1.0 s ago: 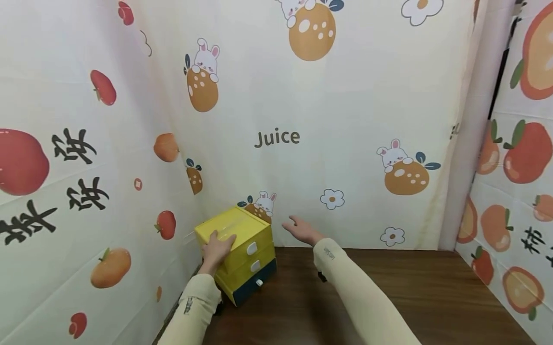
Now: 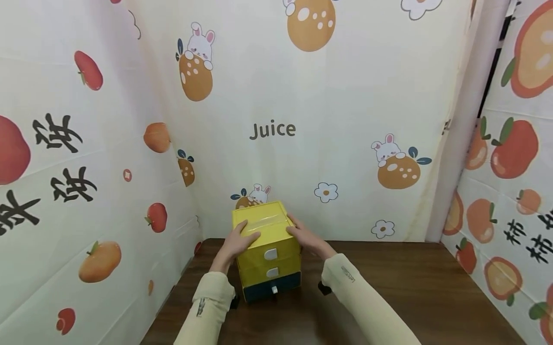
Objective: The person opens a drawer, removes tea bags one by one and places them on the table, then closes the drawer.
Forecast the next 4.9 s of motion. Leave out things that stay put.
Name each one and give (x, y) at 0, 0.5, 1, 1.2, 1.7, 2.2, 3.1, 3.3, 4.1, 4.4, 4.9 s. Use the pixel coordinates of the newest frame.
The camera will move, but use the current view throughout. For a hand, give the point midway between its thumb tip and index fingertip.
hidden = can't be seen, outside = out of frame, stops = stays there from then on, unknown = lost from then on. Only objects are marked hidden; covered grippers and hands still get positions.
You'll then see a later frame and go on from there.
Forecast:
yellow three-drawer organizer: (267, 249) (291, 250) (302, 254) (302, 253) (302, 250) (302, 245) (305, 235) (305, 233) (303, 229) stops
yellow drawer with white handle: (270, 254) (291, 260) (301, 266) (301, 266) (301, 266) (303, 260) (304, 248) stops
yellow drawer with white handle: (271, 272) (292, 278) (302, 284) (302, 282) (302, 279) (304, 269) (307, 255) (308, 254) (313, 250) stops
left hand: (251, 228) (277, 228) (283, 229) (275, 228) (271, 228) (273, 224) (274, 219) (271, 228) (304, 247) (303, 248) (300, 250)
right hand: (287, 221) (316, 229) (329, 234) (330, 235) (329, 234) (329, 228) (331, 221) (333, 225) (351, 240) (350, 239) (341, 233)

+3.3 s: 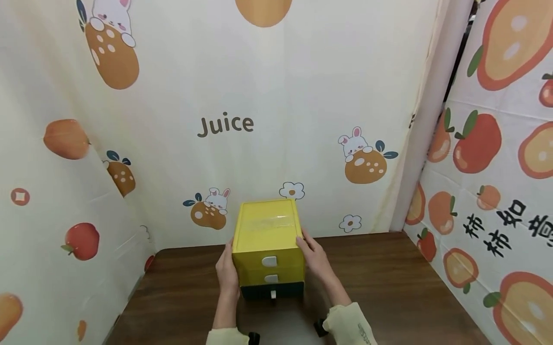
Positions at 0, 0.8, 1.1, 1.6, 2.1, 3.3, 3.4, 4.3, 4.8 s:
yellow drawer with white handle: (269, 261) (269, 258) (268, 259) (268, 261) (268, 261) (267, 270) (267, 273) (268, 288) (268, 288)
left hand: (230, 242) (269, 261) (268, 263) (264, 266) (239, 253) (273, 275) (273, 279) (261, 268) (268, 275)
right hand: (300, 232) (319, 247) (319, 247) (308, 242) (296, 238) (293, 228) stops

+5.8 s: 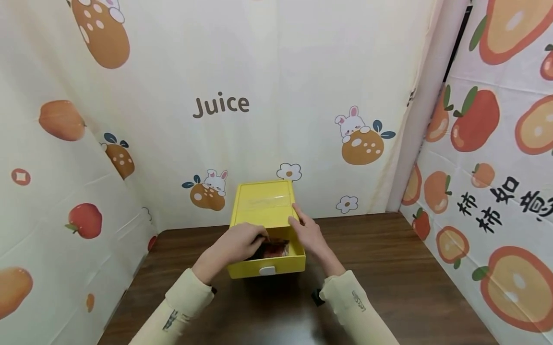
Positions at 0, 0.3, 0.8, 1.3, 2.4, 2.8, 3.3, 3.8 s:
red and black tea bag: (258, 247) (258, 229) (200, 235) (197, 264) (220, 255) stops
left hand: (266, 244) (248, 229) (190, 231) (191, 263) (219, 248) (240, 224) (264, 256) (258, 254)

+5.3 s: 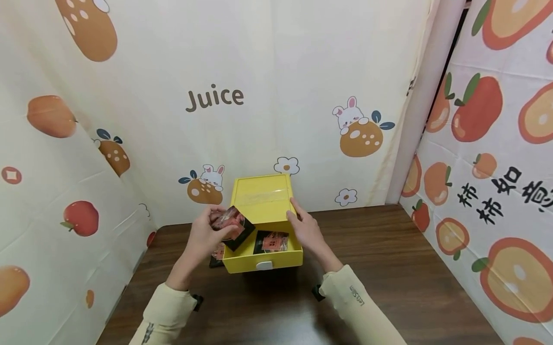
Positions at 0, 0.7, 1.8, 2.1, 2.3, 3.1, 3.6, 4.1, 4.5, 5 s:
red and black tea bag: (232, 226) (196, 249) (204, 253) (205, 252) (199, 254) stops
red and black tea bag: (271, 242) (271, 242) (271, 242) (271, 242) (271, 242) (276, 243) (277, 245) (274, 227) (225, 235) (183, 245)
left hand: (230, 220) (194, 238) (205, 249) (201, 245) (200, 235) (278, 251) (275, 249) (276, 230) (235, 228) (184, 241)

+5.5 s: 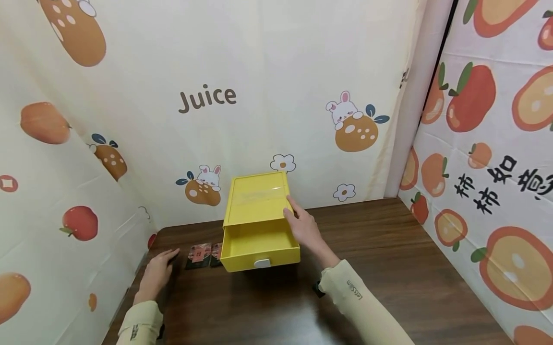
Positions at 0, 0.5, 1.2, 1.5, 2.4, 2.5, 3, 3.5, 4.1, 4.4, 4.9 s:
yellow drawer with white handle: (261, 260) (261, 260) (261, 260) (261, 260) (261, 260) (261, 260) (259, 259) (259, 252) (259, 242) (258, 236) (258, 231)
left hand: (171, 259) (174, 267) (182, 260) (179, 256) (222, 277) (246, 280) (266, 271) (263, 263) (262, 254) (261, 245) (262, 239)

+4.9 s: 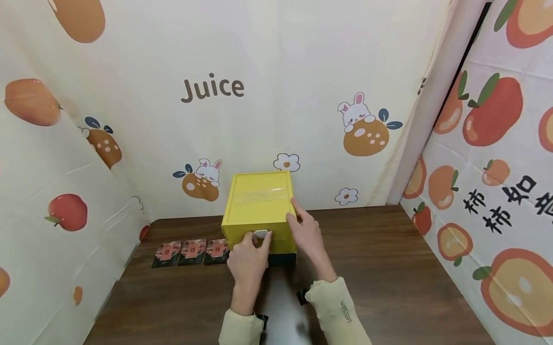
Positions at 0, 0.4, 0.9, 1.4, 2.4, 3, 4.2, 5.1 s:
yellow drawer with white handle: (272, 249) (262, 250) (262, 252) (262, 265) (262, 276) stops
green and black tea bag: hidden hidden hidden (250, 251) (250, 255) (257, 258) (260, 258) (251, 255)
left hand: (264, 243) (265, 258) (265, 260) (265, 276) (256, 283) (262, 265) (255, 264) (246, 264)

